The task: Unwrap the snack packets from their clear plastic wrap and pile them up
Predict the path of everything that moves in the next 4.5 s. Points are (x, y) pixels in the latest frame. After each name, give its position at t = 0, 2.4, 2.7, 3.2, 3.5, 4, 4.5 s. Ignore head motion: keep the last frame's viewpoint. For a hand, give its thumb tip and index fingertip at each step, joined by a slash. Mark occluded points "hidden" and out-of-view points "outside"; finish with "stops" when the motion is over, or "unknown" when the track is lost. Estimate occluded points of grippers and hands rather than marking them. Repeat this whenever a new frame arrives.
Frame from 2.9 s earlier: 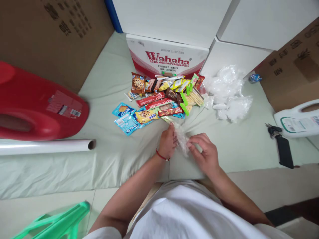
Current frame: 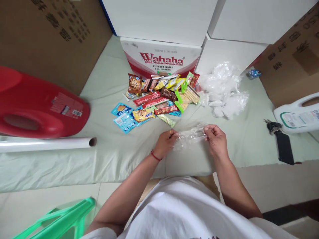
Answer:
clear plastic wrap sheet: (190, 137) (182, 139) (186, 141) (189, 141) (186, 139) (186, 145) (186, 141)
left hand: (179, 135)/(178, 138) (155, 130)/(149, 127) (165, 137)/(168, 139) (165, 134)/(168, 125) (165, 134)/(167, 125) (165, 130)/(167, 125) (164, 134)/(167, 125)
right hand: (205, 127)/(206, 128) (202, 129)/(201, 133) (199, 132)/(206, 124) (209, 142)/(210, 139) (196, 153)/(199, 138) (161, 178)/(163, 182) (179, 149)/(178, 150)

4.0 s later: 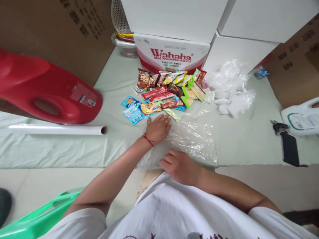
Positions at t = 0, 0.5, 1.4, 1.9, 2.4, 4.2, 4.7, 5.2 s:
clear plastic wrap sheet: (190, 138) (190, 135) (191, 138) (184, 138) (177, 142) (181, 141) (183, 133) (182, 138)
clear plastic bowl: (126, 46) (126, 46) (126, 46) (126, 46) (126, 46) (268, 102) (265, 86) (263, 72)
left hand: (170, 123)/(173, 120) (170, 127)/(172, 119) (171, 125)/(173, 118) (170, 130)/(170, 120) (170, 134)/(167, 121) (167, 131)/(168, 120) stops
right hand: (165, 166)/(167, 170) (183, 142)/(183, 142) (168, 166)/(167, 167) (168, 173)/(164, 163) (138, 89)/(135, 87) (274, 108)/(272, 106) unknown

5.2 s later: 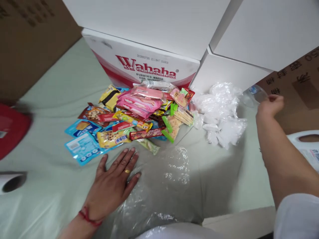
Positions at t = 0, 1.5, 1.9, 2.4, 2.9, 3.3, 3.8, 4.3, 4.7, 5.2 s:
clear plastic wrap sheet: (157, 186) (157, 204) (157, 197) (154, 195) (144, 200) (148, 198) (152, 199) (151, 198) stops
pink snack packets: (139, 104) (152, 194) (158, 176) (156, 178) (157, 177) (157, 177) (164, 174) (152, 181) (151, 182) (151, 186)
clear plastic bowl: (254, 98) (262, 113) stops
left hand: (137, 174)/(140, 154) (146, 189)/(141, 154) (143, 194)/(139, 154) (140, 192)/(138, 154) (125, 191)/(123, 188) (101, 194)/(100, 200) (136, 184)/(142, 165) (134, 185)/(141, 165) (134, 185)/(140, 165) (128, 187)/(136, 167)
right hand: (268, 98)/(267, 92) (153, 201)/(158, 186) (157, 190)/(158, 163) (159, 191)/(157, 167) (160, 189)/(157, 166) (161, 189)/(158, 166) (164, 186)/(162, 163) (153, 194)/(150, 169) (153, 194)/(151, 170) (155, 202)/(153, 176)

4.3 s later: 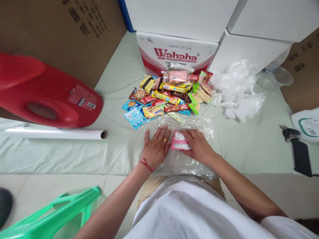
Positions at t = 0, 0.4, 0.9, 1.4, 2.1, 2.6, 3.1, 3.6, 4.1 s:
clear plastic wrap sheet: (182, 151) (182, 151) (181, 149) (183, 146) (184, 135) (184, 135) (183, 138) (183, 142) (189, 138)
left hand: (169, 142)/(172, 130) (170, 141)/(172, 130) (166, 141)/(170, 129) (156, 173)/(161, 172) (149, 131)/(150, 126) (185, 149)/(192, 142) (180, 153)/(189, 150) (165, 143)/(164, 137) (187, 143)/(187, 140)
right hand: (183, 150)/(180, 132) (183, 149)/(181, 132) (186, 151)/(184, 132) (212, 173)/(204, 170) (211, 127)/(208, 127) (185, 121)/(186, 119) (189, 148)/(181, 149) (187, 163)/(186, 160) (195, 156)/(190, 156)

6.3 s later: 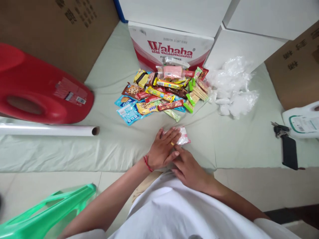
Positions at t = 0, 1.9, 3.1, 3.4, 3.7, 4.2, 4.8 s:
clear plastic wrap sheet: (182, 136) (264, 67) stops
pink snack packets: (182, 136) (264, 67) stops
clear plastic wrap sheet: hidden (243, 102) (193, 132) (191, 132) (193, 134) (194, 134) (192, 132)
left hand: (180, 153)/(184, 135) (152, 147)/(153, 145) (192, 132)/(185, 137) (194, 133)/(191, 139) (194, 137)/(190, 141) (175, 129)/(178, 132) (188, 131)/(188, 139)
right hand: (174, 166)/(169, 158) (254, 92)/(251, 92) (201, 140)/(199, 135) (196, 139)/(194, 139) (197, 136)/(197, 138) (212, 134)/(212, 136) (196, 136)/(197, 135)

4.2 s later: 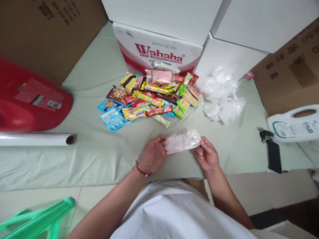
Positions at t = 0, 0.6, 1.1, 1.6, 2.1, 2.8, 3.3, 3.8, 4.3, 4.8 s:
clear plastic wrap sheet: (182, 141) (180, 140) (178, 140) (184, 145) (190, 154) (177, 149) (187, 144) (184, 150) (179, 154) (175, 157)
left hand: (163, 137)/(166, 140) (177, 139)/(176, 147) (164, 135)/(165, 145) (173, 138)/(173, 137) (180, 137)/(180, 142) (156, 139)/(151, 142) (162, 130)/(158, 133) (168, 158)/(165, 156) (166, 166)/(166, 160) (161, 167)/(162, 163)
right hand: (201, 141)/(201, 143) (185, 145)/(186, 143) (191, 142)/(192, 142) (191, 134)/(191, 137) (198, 139)/(196, 142) (201, 135)/(201, 137) (176, 159)/(171, 156) (172, 160)/(173, 161) (176, 168)/(177, 161) (191, 146)/(191, 149)

